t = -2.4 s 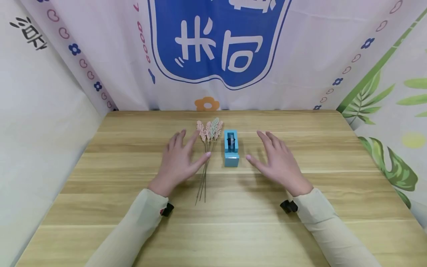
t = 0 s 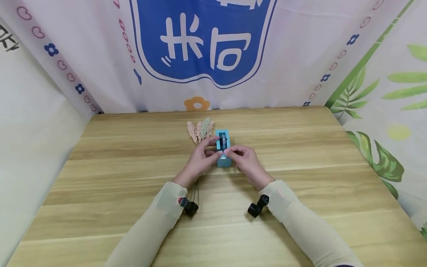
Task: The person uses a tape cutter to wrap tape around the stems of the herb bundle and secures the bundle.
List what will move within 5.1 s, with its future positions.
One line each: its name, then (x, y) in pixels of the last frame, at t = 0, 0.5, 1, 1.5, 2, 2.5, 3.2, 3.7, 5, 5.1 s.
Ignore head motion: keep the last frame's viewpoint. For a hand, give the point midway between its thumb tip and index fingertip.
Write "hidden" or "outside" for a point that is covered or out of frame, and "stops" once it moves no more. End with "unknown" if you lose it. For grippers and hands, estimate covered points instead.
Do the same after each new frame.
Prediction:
strip of clear tape: (224, 150) (223, 149) (224, 149) (224, 152) (224, 155) (225, 157) (225, 159) (226, 162) (226, 167) (226, 168)
right hand: (219, 152) (218, 149) (218, 151) (219, 153) (219, 157) (219, 161) (221, 165) (221, 167) (222, 178) (222, 179)

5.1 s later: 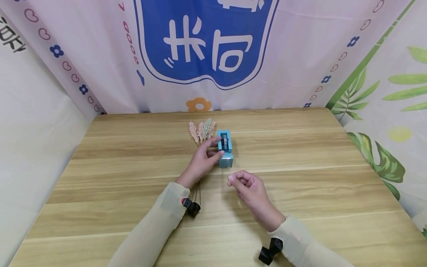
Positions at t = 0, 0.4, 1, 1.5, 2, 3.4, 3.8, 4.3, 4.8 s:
bundle of pink and pale green herb sprigs: (202, 139) (202, 139) (202, 139) (202, 139) (202, 147) (207, 123) (211, 125) (208, 135) (188, 156)
left hand: (217, 145) (217, 145) (217, 144) (201, 141) (196, 164) (195, 144) (196, 145) (188, 158) (164, 174)
right hand: (224, 179) (223, 183) (225, 187) (225, 186) (225, 185) (225, 186) (225, 186) (228, 185) (233, 177)

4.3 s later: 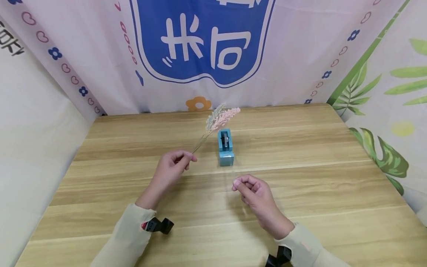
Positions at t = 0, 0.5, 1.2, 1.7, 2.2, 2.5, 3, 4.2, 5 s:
bundle of pink and pale green herb sprigs: (207, 134) (188, 155) (188, 184) (213, 178) (230, 169) (250, 161) (249, 166) stops
strip of clear tape: (231, 169) (234, 166) (233, 158) (229, 155) (230, 157) (229, 163) (229, 170) stops
left hand: (188, 157) (165, 173) (158, 194) (183, 188) (206, 177) (212, 175) (219, 176) stops
right hand: (228, 184) (234, 175) (233, 161) (228, 155) (227, 158) (226, 167) (225, 182) stops

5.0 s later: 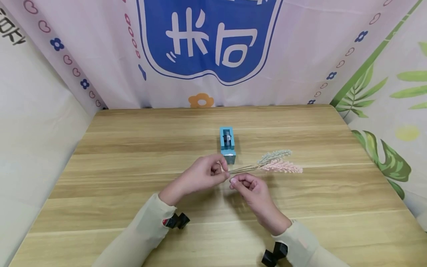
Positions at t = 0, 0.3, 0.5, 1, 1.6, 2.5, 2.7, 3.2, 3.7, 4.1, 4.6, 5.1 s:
bundle of pink and pale green herb sprigs: (254, 167) (253, 167) (254, 167) (253, 169) (259, 169) (262, 169) stops
right hand: (225, 182) (226, 182) (226, 181) (226, 180) (231, 175) (226, 173) (225, 173) (226, 173) (228, 173) stops

